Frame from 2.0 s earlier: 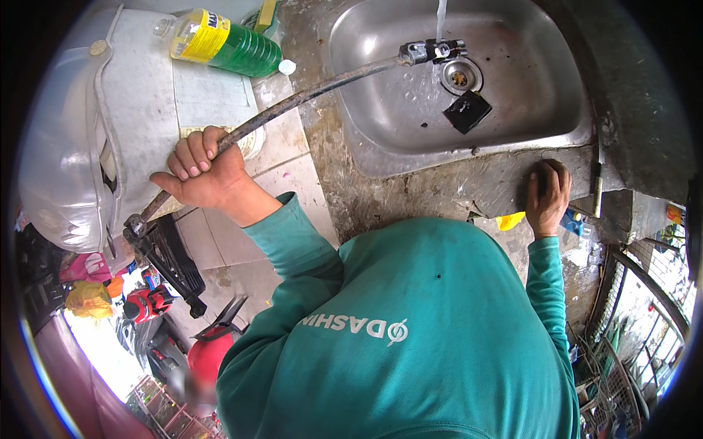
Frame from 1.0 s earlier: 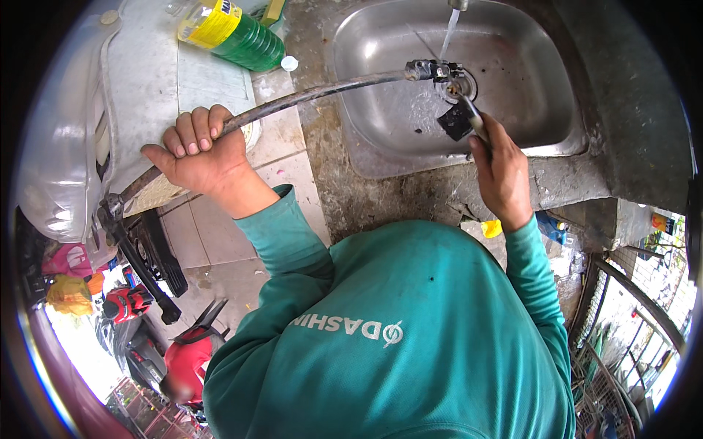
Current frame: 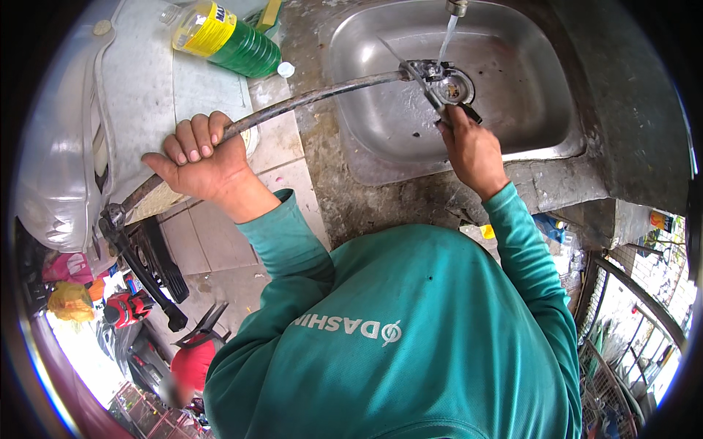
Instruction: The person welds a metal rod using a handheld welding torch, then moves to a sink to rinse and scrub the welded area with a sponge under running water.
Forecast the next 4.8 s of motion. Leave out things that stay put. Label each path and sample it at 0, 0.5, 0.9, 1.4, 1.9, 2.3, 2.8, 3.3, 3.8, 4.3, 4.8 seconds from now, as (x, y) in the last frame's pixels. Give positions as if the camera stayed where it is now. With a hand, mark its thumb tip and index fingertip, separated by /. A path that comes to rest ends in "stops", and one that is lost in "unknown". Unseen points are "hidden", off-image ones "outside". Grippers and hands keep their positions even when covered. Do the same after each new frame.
long metal rod with jointed ends: (264, 114) (284, 107) (300, 101) (275, 112) (282, 108) (284, 111) (284, 116) (282, 112) (302, 98) (274, 107) (297, 89)
knife with pale handle: (423, 83) (504, 125) (592, 182) (597, 169) stops
left hand: (142, 162)/(184, 168) (145, 163)/(184, 169) (147, 162)/(183, 167) (147, 161)/(187, 166) (154, 164)/(192, 170) (157, 164)/(197, 168) (151, 181)/(191, 179) (146, 190)/(186, 184) (166, 146)/(225, 148) (133, 196)/(185, 182) (155, 138)/(218, 141)
right hand: (445, 123)/(451, 110) (517, 171)/(520, 156) (583, 196)/(592, 193) (562, 169)/(578, 161) (562, 169)/(567, 165) stops

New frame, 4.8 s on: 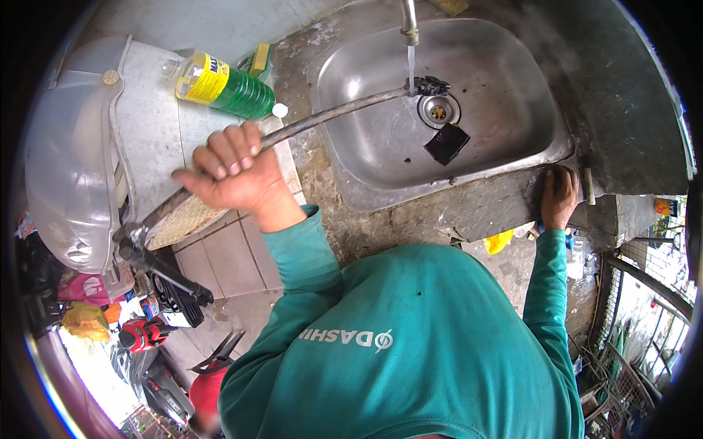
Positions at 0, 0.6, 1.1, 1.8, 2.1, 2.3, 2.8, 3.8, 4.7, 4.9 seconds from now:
long metal rod with jointed ends: (283, 133) (318, 97) (270, 134) (268, 153) (277, 139) (290, 124) (309, 110) (298, 113) (289, 126) (305, 109)
left hand: (169, 179)/(221, 182) (248, 90)/(300, 109) (134, 188)/(196, 183) (134, 225)/(179, 219) (152, 197)/(203, 192) (172, 170)/(232, 163) (205, 129)/(268, 130) (168, 156)/(233, 151) (159, 179)/(221, 172) (178, 148)/(244, 143)

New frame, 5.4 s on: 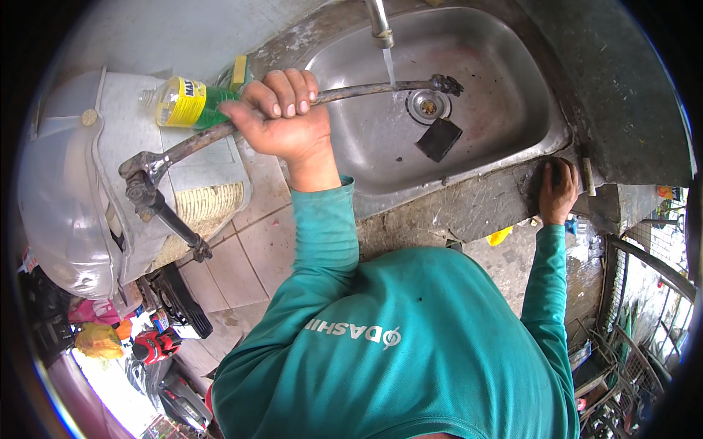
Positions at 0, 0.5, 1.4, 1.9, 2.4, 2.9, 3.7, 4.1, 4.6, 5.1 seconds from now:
long metal rod with jointed ends: (313, 99) (291, 119) (257, 161) (261, 154) (256, 156) (256, 157) (312, 105) (334, 91) (306, 107) (282, 127)
left hand: (211, 116)/(274, 117) (176, 159)/(239, 152) (145, 234)/(194, 218) (147, 220)/(198, 208) (143, 228)/(191, 215) (143, 231)/(189, 217) (207, 135)/(273, 126) (233, 103)/(298, 103) (198, 139)/(263, 130) (169, 185)/(221, 172)

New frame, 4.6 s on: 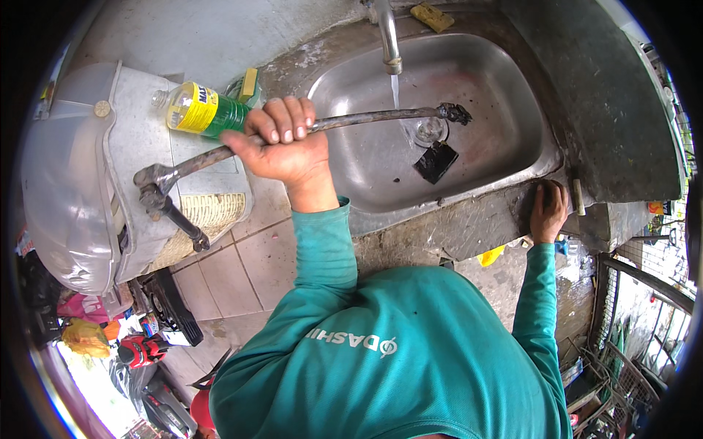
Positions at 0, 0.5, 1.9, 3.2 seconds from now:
long metal rod with jointed ends: (316, 125) (292, 142) (261, 172) (255, 209)
left hand: (211, 146)/(275, 143) (177, 188)/(231, 180) (151, 248)/(188, 237) (154, 275)/(185, 264)
right hand: (544, 187)/(547, 182) (544, 187)/(547, 182) (544, 187)/(547, 181) (422, 6)/(421, 16)

